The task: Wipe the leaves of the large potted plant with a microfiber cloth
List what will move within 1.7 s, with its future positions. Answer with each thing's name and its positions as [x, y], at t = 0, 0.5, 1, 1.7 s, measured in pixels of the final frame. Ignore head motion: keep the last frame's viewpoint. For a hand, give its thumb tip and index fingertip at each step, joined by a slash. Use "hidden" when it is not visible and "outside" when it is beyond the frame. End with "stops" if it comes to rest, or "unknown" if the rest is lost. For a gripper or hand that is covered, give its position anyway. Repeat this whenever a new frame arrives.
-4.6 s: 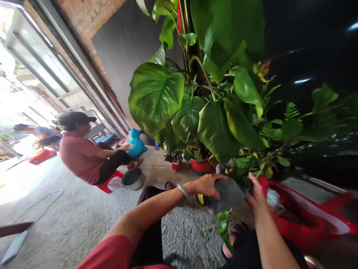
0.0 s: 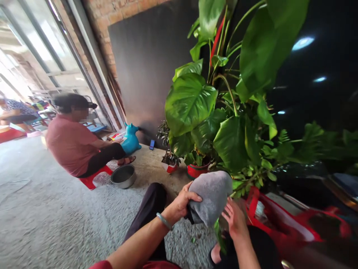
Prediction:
gray and yellow microfiber cloth: [210, 196] [215, 223] [202, 215] [198, 223]
left hand: [199, 201]/[203, 185] [197, 224]/[212, 206] [184, 220]/[196, 203] [185, 218]/[196, 209]

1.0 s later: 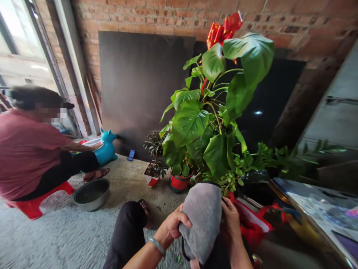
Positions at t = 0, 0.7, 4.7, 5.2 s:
gray and yellow microfiber cloth: [202, 220] [200, 228] [246, 154] [304, 143]
left hand: [188, 228]/[196, 209] [188, 226]/[195, 216] [212, 166]/[208, 165] [210, 168]/[208, 169]

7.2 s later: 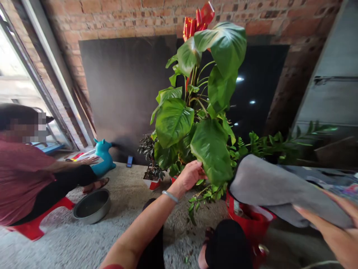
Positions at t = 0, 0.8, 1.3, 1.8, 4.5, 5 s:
gray and yellow microfiber cloth: hidden [257, 167] [194, 178] [178, 155] hidden [215, 181]
left hand: [203, 161]/[201, 167] [168, 158]/[164, 151] [169, 146]/[166, 152] [172, 151]/[170, 155] [178, 167]/[176, 169] unknown

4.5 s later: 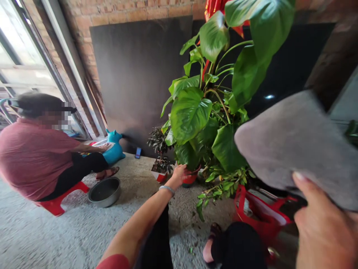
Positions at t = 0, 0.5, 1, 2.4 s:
gray and yellow microfiber cloth: hidden [234, 181] [202, 200] [228, 186]

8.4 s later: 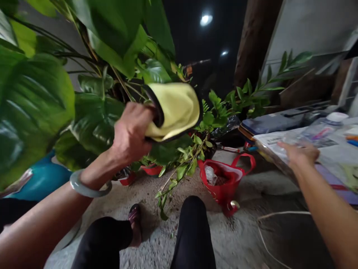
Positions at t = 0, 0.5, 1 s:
gray and yellow microfiber cloth: [172, 111] [173, 127] [174, 149]
right hand: [275, 142]/[291, 143] [270, 147]/[290, 147] [223, 195]/[227, 186]

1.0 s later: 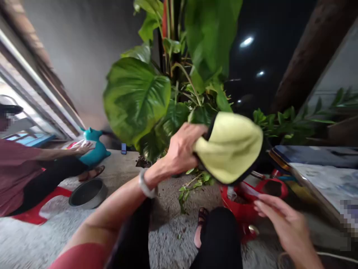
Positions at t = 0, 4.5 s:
gray and yellow microfiber cloth: [230, 147] [197, 136]
left hand: [200, 151]/[207, 140] [147, 158]/[151, 158]
right hand: [255, 200]/[257, 196] [190, 149]/[202, 144]

